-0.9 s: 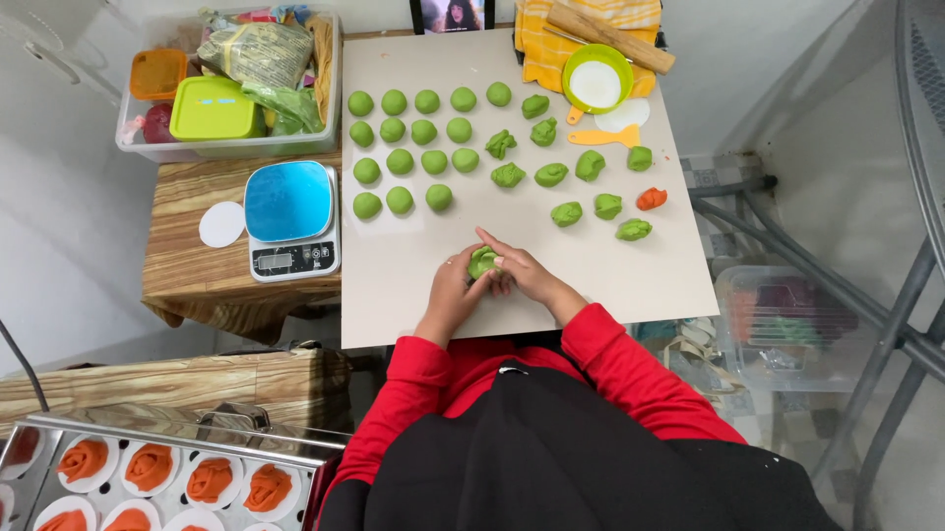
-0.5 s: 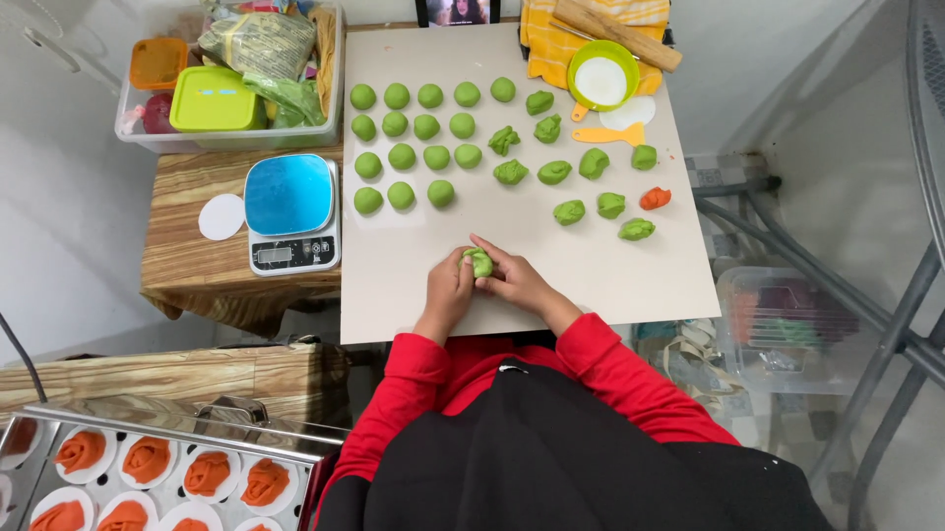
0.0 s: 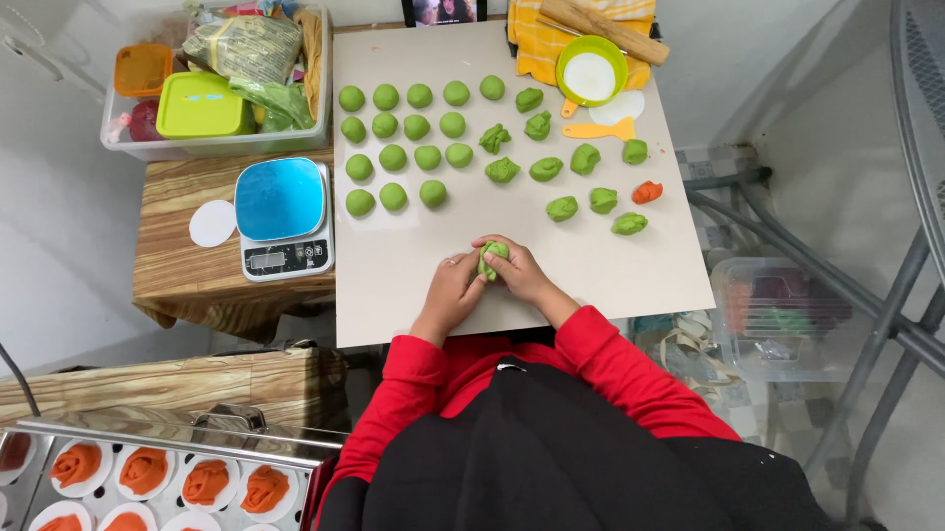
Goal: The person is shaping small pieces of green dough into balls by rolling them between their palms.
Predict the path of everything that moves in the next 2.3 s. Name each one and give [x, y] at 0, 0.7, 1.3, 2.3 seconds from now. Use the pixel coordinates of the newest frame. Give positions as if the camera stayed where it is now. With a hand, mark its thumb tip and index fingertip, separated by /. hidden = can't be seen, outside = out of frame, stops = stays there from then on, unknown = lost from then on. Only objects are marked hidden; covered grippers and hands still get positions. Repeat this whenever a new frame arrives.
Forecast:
left hand: [485, 276]/[489, 249] [468, 256]/[476, 254] [474, 265]/[481, 251] [492, 278]/[481, 238]
right hand: [484, 255]/[473, 242] [472, 271]/[466, 246] [490, 274]/[472, 231] [490, 253]/[474, 228]

